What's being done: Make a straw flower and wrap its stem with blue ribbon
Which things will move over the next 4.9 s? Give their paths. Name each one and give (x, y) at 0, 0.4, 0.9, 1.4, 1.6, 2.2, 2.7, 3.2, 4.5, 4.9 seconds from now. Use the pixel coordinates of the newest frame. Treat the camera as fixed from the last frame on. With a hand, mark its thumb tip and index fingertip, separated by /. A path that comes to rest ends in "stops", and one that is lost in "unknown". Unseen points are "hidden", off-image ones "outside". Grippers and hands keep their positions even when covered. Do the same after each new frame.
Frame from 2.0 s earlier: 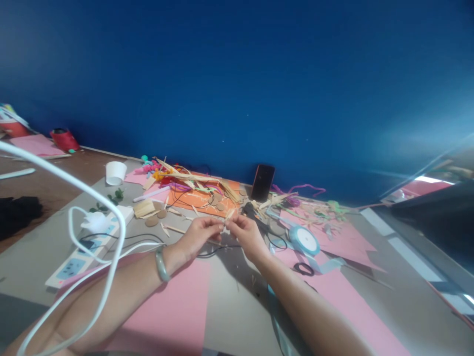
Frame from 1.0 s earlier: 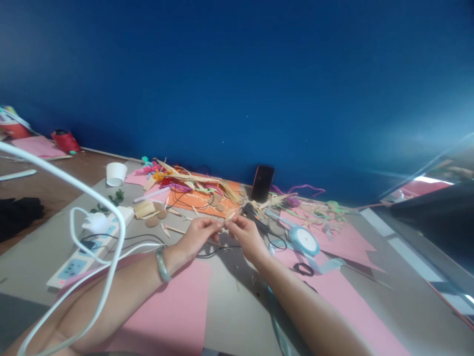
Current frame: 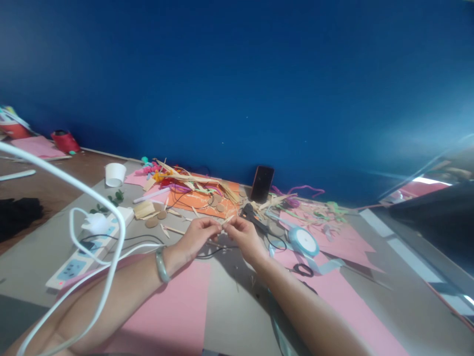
small straw flower piece: (227, 221) (226, 221) (227, 221) (227, 221) (226, 221) (227, 220) (220, 213) stops
left hand: (223, 227)/(219, 233) (224, 227)/(220, 234) (224, 226)/(222, 231) (223, 225)/(222, 233) (224, 226)/(221, 234) (225, 227)/(221, 234) (217, 219)/(216, 224) (214, 217)/(213, 221) stops
right hand: (224, 224)/(228, 230) (224, 224)/(229, 231) (225, 223)/(228, 229) (224, 222)/(229, 230) (224, 223)/(229, 230) (225, 222)/(229, 230) (236, 222)/(234, 224) (234, 217)/(230, 225) (227, 222)/(225, 231) (212, 240)/(210, 245)

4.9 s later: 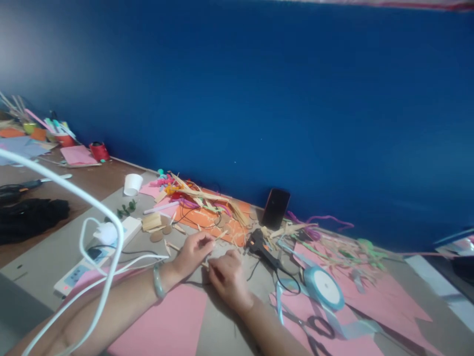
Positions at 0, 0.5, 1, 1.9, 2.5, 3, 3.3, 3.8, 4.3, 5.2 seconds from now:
small straw flower piece: (220, 236) (221, 240) (221, 236) (221, 227) (222, 205) (218, 219) (212, 225) (206, 220) (237, 285) (228, 275)
large pink paper sheet: (157, 321) (157, 321) (157, 321) (157, 321) (132, 336) (124, 332) (121, 349) (139, 337) stops
left hand: (213, 243)/(214, 245) (215, 245)/(216, 246) (217, 242)/(216, 247) (217, 234)/(216, 238) (220, 212)/(218, 218) (216, 225)/(214, 230) (210, 233)/(209, 237) (204, 227)/(203, 232) (222, 282)/(225, 283) (218, 276)/(220, 274)
right hand: (211, 266)/(209, 271) (211, 275)/(208, 275) (214, 274)/(210, 276) (199, 305)/(195, 305) outside/(155, 337) outside outside (228, 259)/(226, 275) (213, 237)/(217, 243) (173, 213)/(176, 217)

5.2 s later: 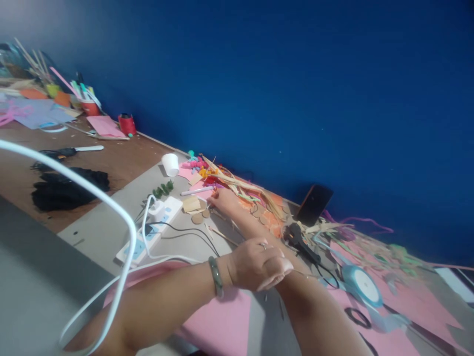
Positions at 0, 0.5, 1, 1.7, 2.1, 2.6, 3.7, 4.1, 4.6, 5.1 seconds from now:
small straw flower piece: (300, 273) (300, 271) (302, 275) (264, 215) (274, 223) (276, 228) stops
short straw strip: hidden hidden hidden (273, 215) (277, 230) (282, 231) (283, 229) (282, 230) (285, 232) (287, 231)
left hand: (286, 272)/(287, 270) (284, 270)/(286, 268) (285, 274)/(287, 273) (261, 224)/(258, 228) (273, 233)/(270, 236) (273, 236)/(268, 238) (273, 237)/(271, 239) (277, 240)/(273, 241) (270, 236)/(267, 238) (273, 239)/(270, 239)
right hand: (210, 199)/(213, 203) (210, 201)/(212, 204) (211, 204)/(212, 203) (275, 216)/(279, 219) (278, 233)/(282, 233) (286, 236)/(291, 235) (279, 232)/(278, 238) (279, 231)/(277, 238) (280, 231)/(283, 242) (280, 233)/(285, 246)

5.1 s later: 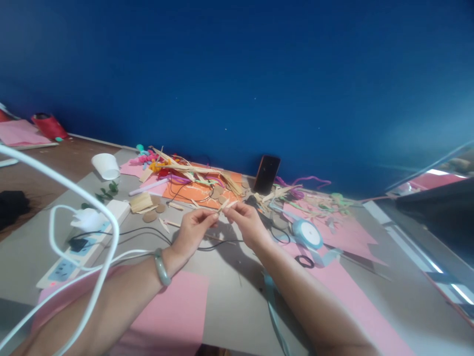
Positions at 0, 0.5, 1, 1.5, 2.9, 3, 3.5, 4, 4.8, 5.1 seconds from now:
small straw flower piece: (222, 208) (223, 208) (223, 208) (222, 208) (224, 209) (224, 209) (222, 208) (213, 200) (207, 195) (211, 196)
black hot glue gun: (257, 208) (257, 208) (257, 208) (257, 208) (257, 208) (257, 208) (257, 208) (255, 205) (251, 198) (239, 203)
left hand: (219, 215)/(218, 216) (219, 216)/(219, 216) (219, 217)/(219, 216) (220, 218)/(218, 217) (221, 218)/(219, 221) (221, 218)/(220, 222) (220, 216)/(219, 220) (211, 208)/(210, 212) (207, 203)/(206, 208) (208, 204)/(208, 208)
right hand: (224, 208)/(231, 218) (224, 209)/(230, 219) (223, 209)/(228, 218) (222, 210)/(229, 219) (221, 213)/(226, 218) (221, 213)/(226, 219) (221, 213)/(224, 218) (254, 210)/(259, 208) (247, 208)/(250, 214) (234, 211)/(239, 222)

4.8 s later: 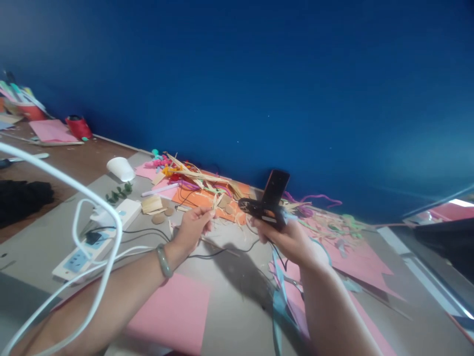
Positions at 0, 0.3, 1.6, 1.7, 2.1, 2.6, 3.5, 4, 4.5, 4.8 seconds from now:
black hot glue gun: (261, 211) (248, 214) (239, 217) stops
right hand: (256, 220)/(258, 226) (243, 221)/(246, 234) (236, 224)/(243, 236) (236, 224)/(243, 235) (235, 224)/(242, 235) (236, 225)/(241, 235) (236, 225)/(241, 235) (235, 226)/(238, 232) (236, 224)/(240, 233) (235, 225)/(237, 230)

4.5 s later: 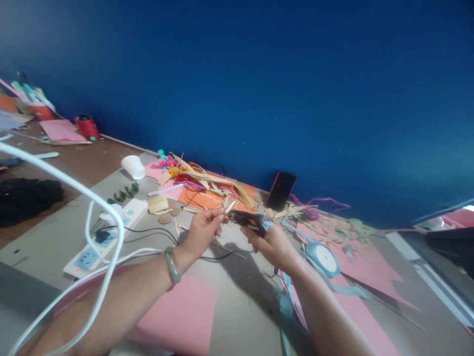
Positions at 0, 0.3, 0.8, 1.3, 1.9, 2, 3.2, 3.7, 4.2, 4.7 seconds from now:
small straw flower piece: (227, 208) (227, 207) (227, 206) (226, 206) (237, 217) stops
black hot glue gun: (249, 221) (249, 220) (248, 220) (261, 213) (273, 223) stops
left hand: (225, 215)/(225, 217) (225, 214)/(224, 217) (226, 215)/(225, 217) (224, 215)/(223, 219) (235, 226)/(234, 230) (235, 226)/(235, 230) (236, 231)/(232, 234) (235, 231)/(231, 235) (235, 231)/(232, 234) (234, 227)/(233, 232)
right hand: (244, 227)/(248, 236) (244, 228)/(245, 232) (243, 226)/(248, 234) (265, 223)/(268, 216) (243, 225)/(239, 224) (240, 224)/(236, 226) (240, 226)/(240, 232) (236, 229)/(237, 231) (237, 227)/(238, 231) (237, 225)/(239, 230)

